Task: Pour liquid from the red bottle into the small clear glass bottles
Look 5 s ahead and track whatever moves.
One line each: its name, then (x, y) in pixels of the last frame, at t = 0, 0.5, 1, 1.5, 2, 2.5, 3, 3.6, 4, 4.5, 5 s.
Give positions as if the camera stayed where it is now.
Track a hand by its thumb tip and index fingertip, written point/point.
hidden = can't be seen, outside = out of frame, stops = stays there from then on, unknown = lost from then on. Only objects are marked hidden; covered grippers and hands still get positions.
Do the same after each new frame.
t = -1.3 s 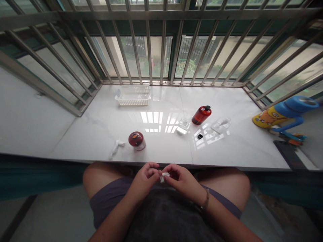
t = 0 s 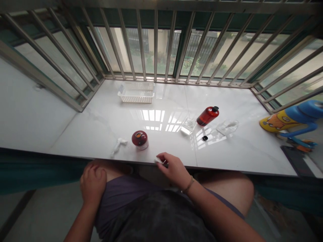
small white tissue wad: (158, 161) (170, 146) (158, 152) (161, 142) (161, 145) (171, 140) (168, 132) (163, 141) (153, 145) (183, 142) (187, 171)
right hand: (159, 163)/(158, 159) (169, 147)/(169, 145) (160, 155)/(158, 152) (162, 146)/(161, 144) (162, 144)/(164, 145) (171, 141)/(173, 139) (168, 133)/(168, 134) (161, 142)/(161, 141) (154, 145)/(155, 148) (182, 142)/(182, 142) (188, 172)/(186, 173)

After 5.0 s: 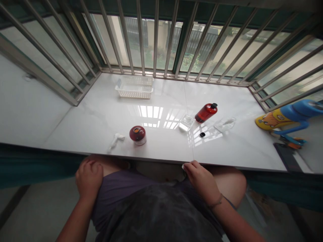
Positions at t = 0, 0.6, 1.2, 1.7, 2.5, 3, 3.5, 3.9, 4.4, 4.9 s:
small white tissue wad: (184, 167) (207, 145) (161, 167) (189, 141) (187, 135) (149, 158) (152, 127) (120, 119) stops
left hand: (99, 164)/(95, 161) (99, 164)/(95, 161) (99, 164)/(95, 160) (99, 164)/(95, 161) (99, 164)/(95, 161) (99, 164)/(95, 161) (98, 165)/(95, 162) (98, 165)/(95, 161) (98, 165)/(95, 162) (116, 156)/(113, 149)
right hand: (185, 167)/(183, 168) (205, 144)/(205, 146) (165, 164)/(166, 166) (188, 142)/(188, 144) (188, 135)/(188, 138) (150, 158)/(149, 159) (154, 126)/(153, 126) (168, 130)/(168, 128) (181, 126)/(192, 116) (178, 131)/(188, 123)

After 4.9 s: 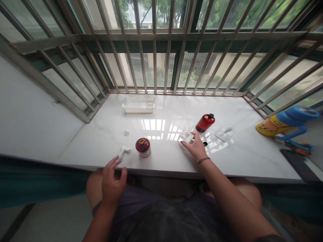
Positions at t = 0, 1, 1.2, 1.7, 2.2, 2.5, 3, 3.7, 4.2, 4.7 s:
uncapped red bottle: (143, 147) (157, 160) (155, 161) (154, 163) (152, 163) (149, 164) (154, 161) (167, 160) stops
square clear glass bottle: (186, 138) (180, 151) (180, 151) (177, 155) (178, 154) (184, 159) (198, 162) (190, 158) (187, 159) (187, 158)
left hand: (124, 167)/(121, 161) (163, 167)/(155, 151) (161, 169)/(153, 153) (160, 169)/(152, 154) (158, 169)/(151, 154) (155, 169)/(148, 155) (160, 171)/(150, 153) (165, 170)/(168, 151) (165, 171)/(167, 152) (165, 171)/(166, 152)
right hand: (181, 141)/(190, 133) (175, 156)/(183, 147) (173, 156)/(183, 148) (171, 165)/(182, 151) (177, 163)/(177, 145) (182, 168)/(183, 153) (194, 170)/(199, 156) (186, 166)/(188, 149) (185, 166)/(185, 149) (188, 165)/(182, 150)

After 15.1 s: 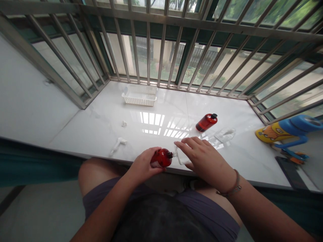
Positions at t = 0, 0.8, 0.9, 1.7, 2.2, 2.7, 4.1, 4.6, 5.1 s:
uncapped red bottle: (162, 158) (162, 157) (163, 158) (154, 157) (158, 163) (163, 168) (170, 167) stops
square clear glass bottle: (183, 156) (183, 155) (184, 155) (199, 158) (197, 162) (196, 167) (200, 165) stops
left hand: (163, 170)/(162, 149) (165, 170)/(162, 149) (165, 170)/(162, 149) (160, 168)/(152, 149) (163, 176)/(156, 153) (170, 183)/(163, 156) (176, 184)/(168, 156) stops
right hand: (189, 160)/(176, 145) (188, 159)/(175, 142) (187, 160)/(175, 142) (202, 163)/(201, 146) (213, 157)/(193, 150) (202, 166)/(194, 150) (198, 167)/(196, 150) stops

